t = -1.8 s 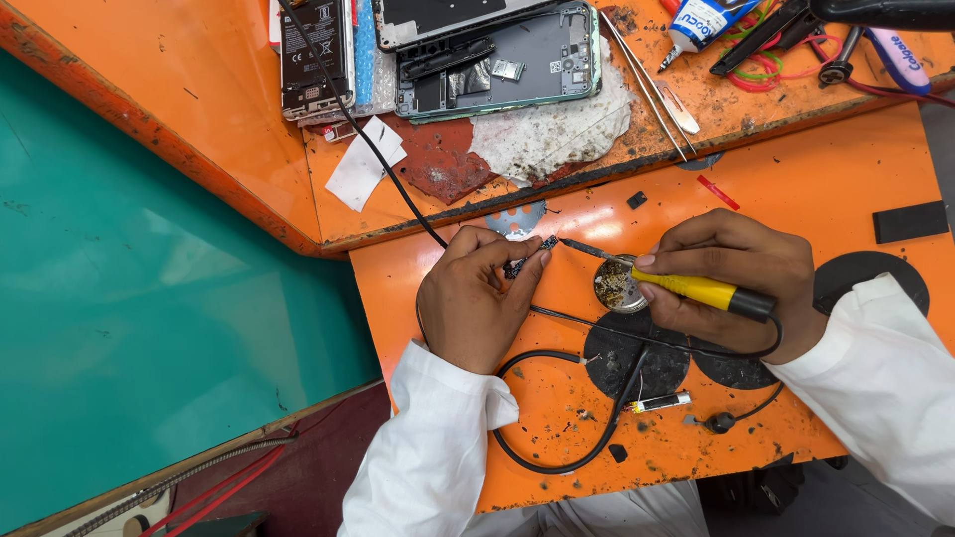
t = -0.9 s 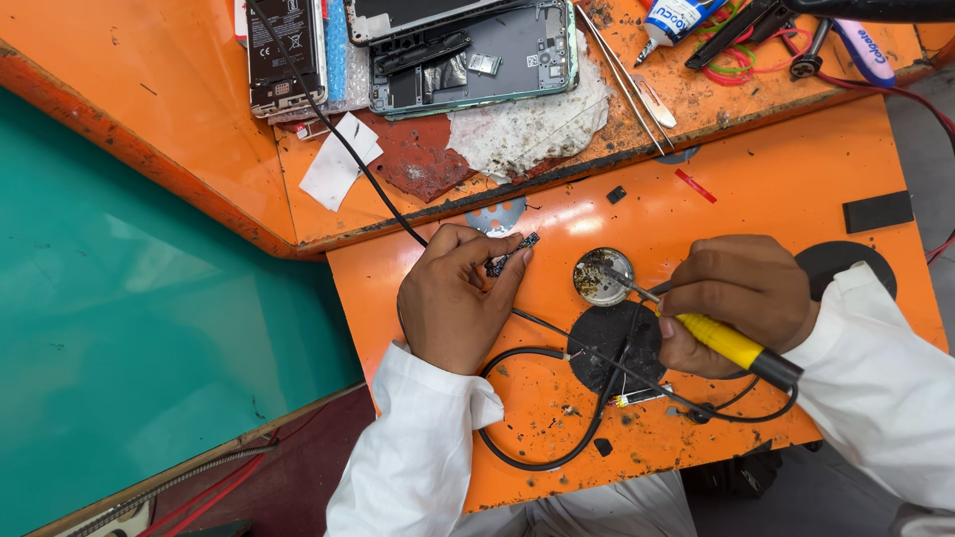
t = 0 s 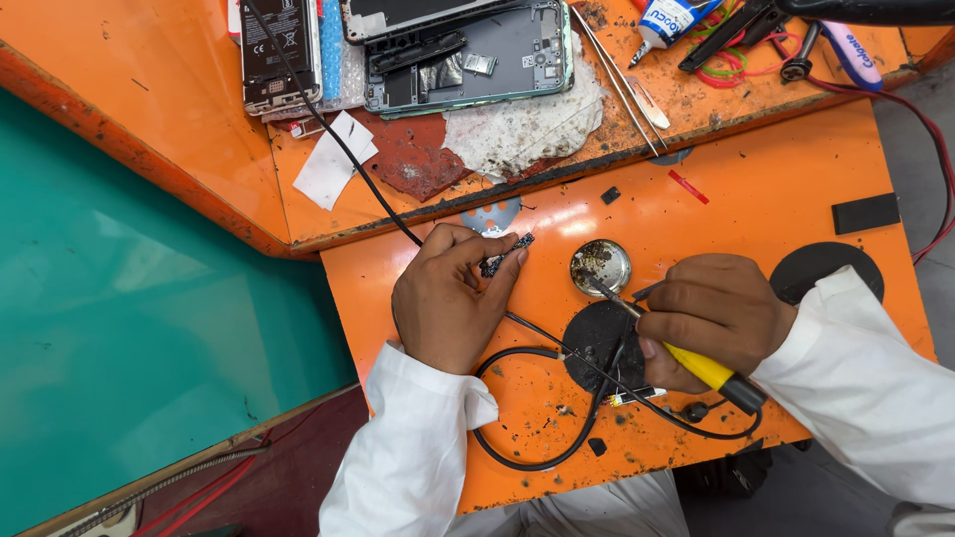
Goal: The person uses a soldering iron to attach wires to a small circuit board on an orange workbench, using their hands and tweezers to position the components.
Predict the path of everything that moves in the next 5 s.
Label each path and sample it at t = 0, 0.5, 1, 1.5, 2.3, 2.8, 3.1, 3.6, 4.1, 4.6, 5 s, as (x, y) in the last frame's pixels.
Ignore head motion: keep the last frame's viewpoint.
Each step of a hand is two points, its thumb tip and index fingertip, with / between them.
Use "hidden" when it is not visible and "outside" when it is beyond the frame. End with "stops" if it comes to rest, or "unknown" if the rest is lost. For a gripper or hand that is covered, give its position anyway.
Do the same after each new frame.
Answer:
yellow soldering iron: (695, 362) (690, 359) (650, 298) (664, 257) (656, 262) (657, 259) (657, 263) (657, 261) (657, 261) (669, 256) (712, 243)
right hand: (650, 328)/(646, 323) (648, 334)/(647, 327) (615, 294)/(615, 267) (630, 272)/(625, 238) (626, 280)/(619, 248) (625, 278)/(619, 245) (626, 279)/(620, 247) (625, 279)/(619, 246) (624, 278)/(618, 245) (631, 268)/(631, 234) (665, 259)/(676, 219)

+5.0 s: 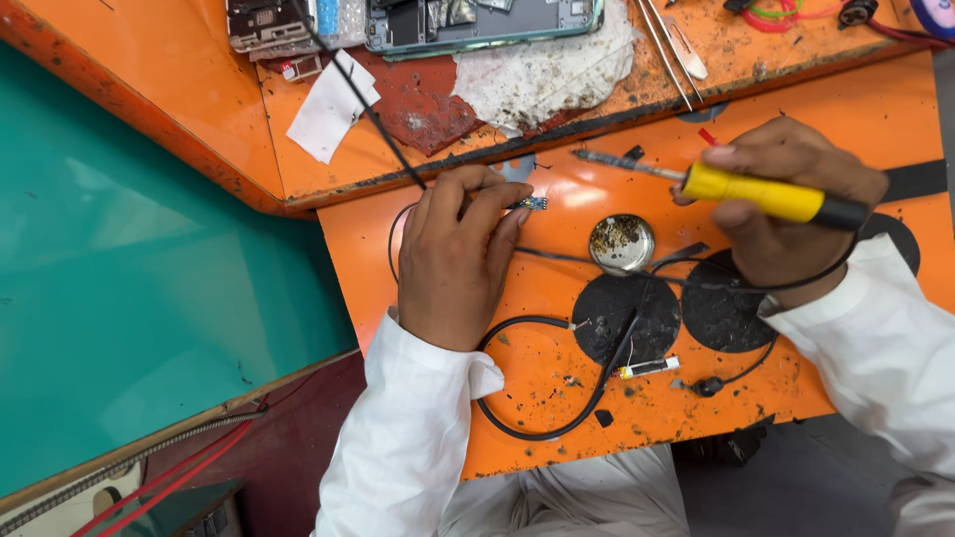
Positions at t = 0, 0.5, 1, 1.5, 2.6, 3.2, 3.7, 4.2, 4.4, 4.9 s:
yellow soldering iron: (749, 191) (903, 96) (925, 96) (837, 128) (718, 238) (695, 249) (702, 242) stops
small blue circuit board: (522, 203) (529, 238) (542, 238) stops
black earphone neckband: (545, 436) (545, 436) (545, 436) (588, 374) (588, 339) stops
left hand: (521, 214)/(518, 191) (529, 272)/(541, 246) (574, 328)/(569, 292) (628, 379)/(602, 332) (606, 355)/(592, 286) (608, 357)/(597, 287) stops
right hand: (695, 207)/(709, 163) (887, 151)/(874, 72) (915, 139)/(910, 58) (820, 149)/(819, 91) (640, 313)/(679, 240) (633, 326)/(655, 259) (635, 321)/(664, 251) stops

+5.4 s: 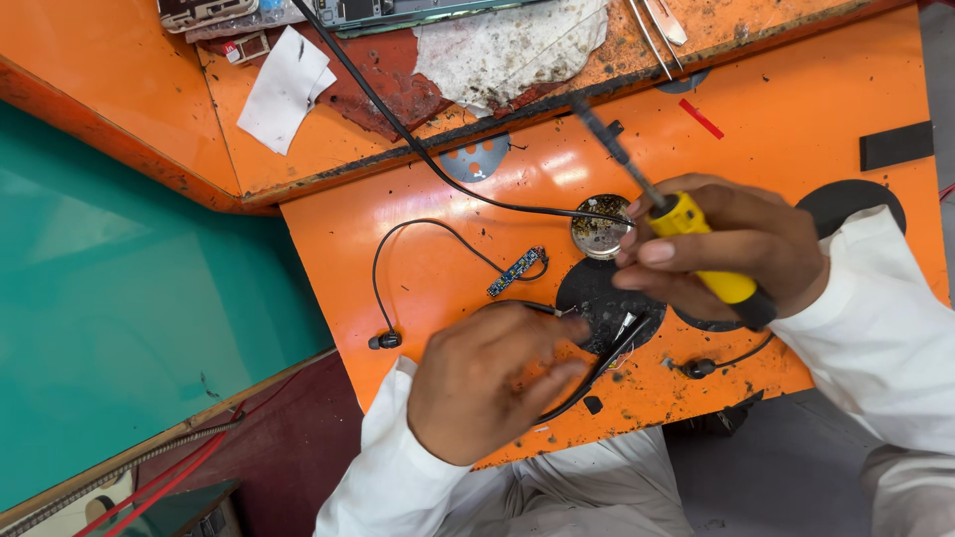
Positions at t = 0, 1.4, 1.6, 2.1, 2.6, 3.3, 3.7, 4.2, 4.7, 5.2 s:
yellow soldering iron: (694, 239) (635, 254) (635, 252) (632, 270) (648, 254) (630, 268) (604, 280) (568, 278) (549, 266) (560, 281)
small blue circuit board: (513, 272) (513, 272) (513, 272) (513, 272) (513, 272) (513, 272) (513, 272) (509, 268) (506, 245) (508, 259)
black earphone neckband: (560, 410) (550, 430) (550, 431) (547, 441) (547, 439) (551, 439) (556, 452) (538, 436) (543, 448) (543, 444)
left hand: (590, 395)/(586, 351) (566, 315)/(546, 297) (563, 314)/(546, 295) (559, 309)/(545, 298) (562, 314)/(542, 304) (559, 315)/(545, 303) (538, 323)/(504, 297) (490, 306)/(451, 291) (511, 320)/(479, 293) (511, 317)/(484, 289)
right hand: (623, 274)/(643, 247) (583, 307)/(597, 259) (584, 303)/(598, 256) (579, 313)/(596, 276) (588, 290)/(612, 255) (579, 307)/(598, 278) (569, 315)/(580, 286) (569, 309)/(533, 280) (569, 298)/(521, 268) (572, 308)/(526, 278)

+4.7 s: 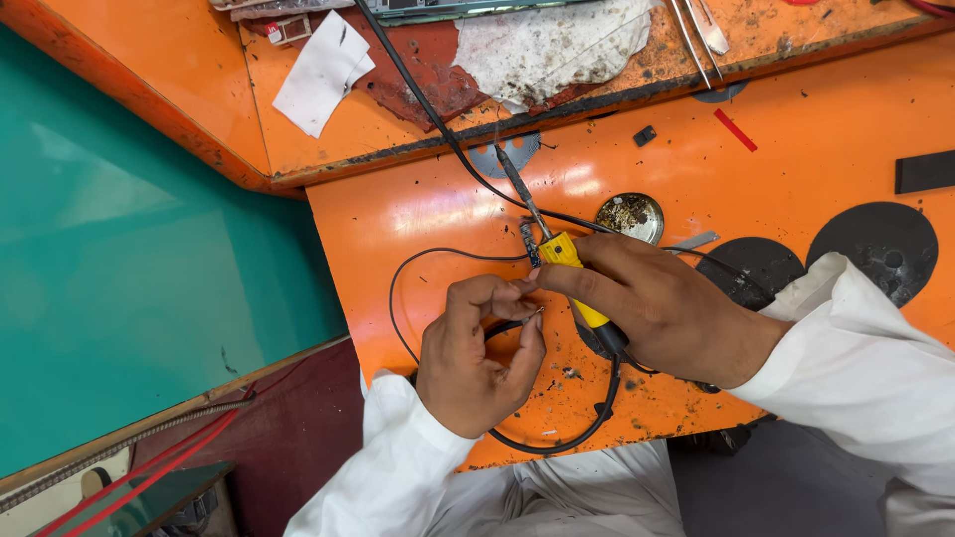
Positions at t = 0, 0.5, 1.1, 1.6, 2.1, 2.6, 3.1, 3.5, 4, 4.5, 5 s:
yellow soldering iron: (571, 272) (581, 288) (650, 308) (681, 308) (669, 308) (679, 315) stops
black earphone neckband: (552, 449) (552, 444) (553, 439) (572, 440) (572, 431) (570, 409) (570, 393) (566, 396) (542, 403) stops
left hand: (529, 322)/(501, 292) (529, 319)/(507, 289) (512, 311)/(483, 285) (521, 315)/(478, 293) (518, 312)/(471, 292) (536, 324)/(503, 311) (540, 322)/(510, 306) (538, 322)/(509, 304) (535, 325)/(533, 303) (534, 323)/(528, 304) (537, 316)/(529, 299)
right hand: (588, 305)/(544, 271) (590, 315)/(549, 281) (621, 326)/(607, 291) (642, 325)/(639, 273) (640, 333)/(629, 279) (642, 326)/(641, 298) (634, 328)/(632, 300) stops

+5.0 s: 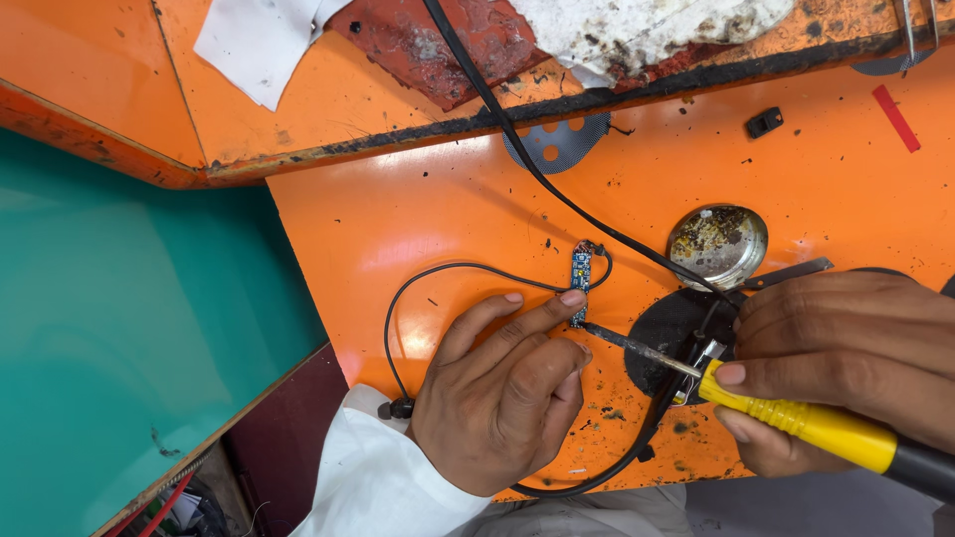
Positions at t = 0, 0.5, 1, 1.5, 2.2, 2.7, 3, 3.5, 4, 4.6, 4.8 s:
yellow soldering iron: (789, 412) (785, 412) (785, 424) (811, 425) (773, 421) (763, 418) (757, 421) (747, 420) (745, 419) (743, 419) (753, 419)
left hand: (573, 356)/(570, 350) (572, 359)/(567, 345) (574, 357)/(567, 344) (579, 358)/(568, 355) (538, 354)/(490, 338) (543, 350)/(495, 332) (542, 348)/(495, 330) (544, 348)/(494, 326) (544, 347)/(499, 318) (544, 348)/(502, 302) (545, 350)/(502, 302)
right hand: (717, 398)/(729, 376) (708, 398)/(717, 372) (707, 401)/(718, 374) (736, 413)/(752, 384) (709, 407)/(718, 378) (697, 409)/(706, 376) (692, 405)/(701, 373) (682, 408)/(695, 377) (684, 410)/(691, 378) (681, 409)/(690, 377) (686, 403)/(695, 373)

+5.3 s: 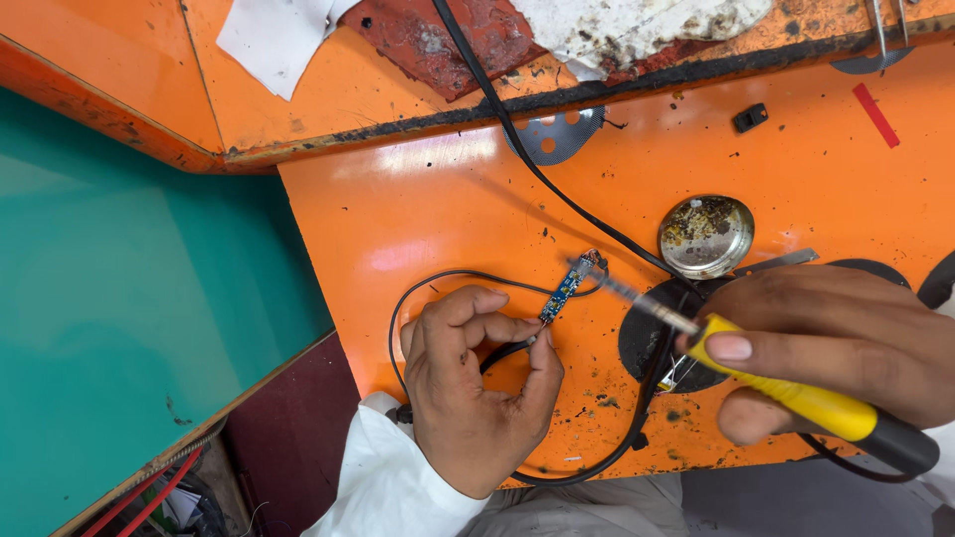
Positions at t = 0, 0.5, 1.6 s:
yellow soldering iron: (776, 376) (603, 326) (890, 338)
small blue circuit board: (566, 291) (553, 308) (569, 287)
left hand: (541, 336)/(495, 294) (542, 344)/(482, 309) (535, 342)/(484, 310)
right hand: (713, 417)/(711, 332) (611, 339)/(562, 328) (849, 298)/(857, 269)

